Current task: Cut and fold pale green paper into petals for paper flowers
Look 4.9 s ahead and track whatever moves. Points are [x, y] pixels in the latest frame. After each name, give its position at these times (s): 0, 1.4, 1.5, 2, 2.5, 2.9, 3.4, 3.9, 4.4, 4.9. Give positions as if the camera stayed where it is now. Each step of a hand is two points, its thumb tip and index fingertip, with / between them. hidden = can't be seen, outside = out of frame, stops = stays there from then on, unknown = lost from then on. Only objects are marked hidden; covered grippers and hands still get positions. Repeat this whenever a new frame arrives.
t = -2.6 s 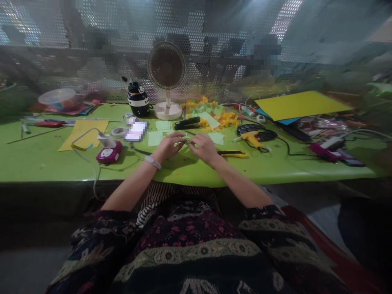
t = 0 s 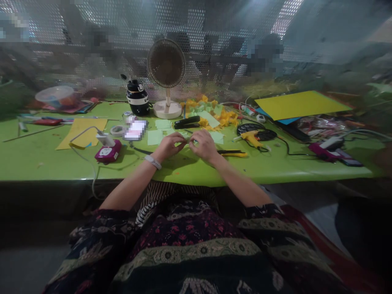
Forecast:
left hand: [186, 144]/[186, 144] [184, 143]/[185, 133] [184, 142]/[185, 133] [185, 142]/[185, 133] [185, 143]/[185, 133] [184, 143]/[186, 133] [184, 143]/[185, 132] [185, 142]/[183, 137] stops

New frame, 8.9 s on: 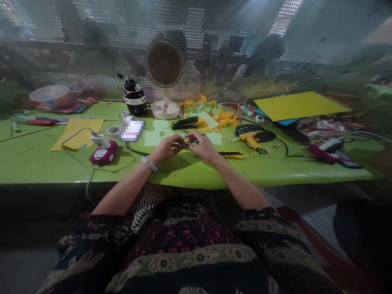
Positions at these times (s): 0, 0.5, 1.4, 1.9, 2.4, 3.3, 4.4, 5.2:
small pale green paper petal: [186, 141] [186, 141] [179, 147] [177, 140] [176, 134] [178, 134] stops
yellow hot glue gun: [250, 139] [250, 139] [250, 138] [257, 122] [215, 131] [198, 136] stops
left hand: [187, 148]/[183, 146] [184, 143]/[179, 137] [180, 149]/[176, 149] [179, 139]/[173, 139] [177, 133]/[170, 135] [178, 136]/[174, 136] stops
right hand: [188, 146]/[185, 139] [192, 140]/[193, 138] [247, 142]/[251, 141] [252, 131]/[256, 124] [209, 134]/[209, 132] [191, 146]/[197, 147] stops

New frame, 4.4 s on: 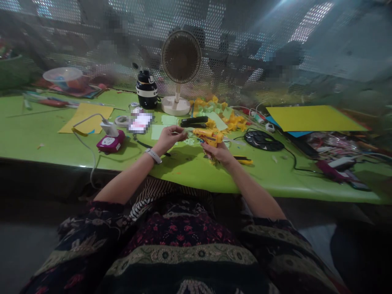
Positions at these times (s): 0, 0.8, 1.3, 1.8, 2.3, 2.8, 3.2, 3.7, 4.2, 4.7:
yellow hot glue gun: [209, 136] [209, 136] [209, 136] [210, 136] [210, 137] [208, 139] [211, 143] [257, 139] [253, 142] [258, 149]
left hand: [190, 134]/[184, 133] [189, 134]/[183, 133] [190, 134]/[183, 133] [190, 134]/[184, 133] [190, 134]/[184, 133] [189, 134]/[183, 134] [189, 135]/[183, 134] [189, 135]/[183, 134] [186, 132]/[181, 131] [183, 131]/[177, 127]
right hand: [199, 144]/[205, 147] [199, 144]/[205, 147] [199, 144]/[204, 146] [199, 144]/[201, 144] [199, 144]/[201, 144] [196, 147]/[199, 146] [208, 150]/[213, 148] [249, 146]/[256, 142] [243, 141]/[241, 140] [196, 155]/[197, 155]

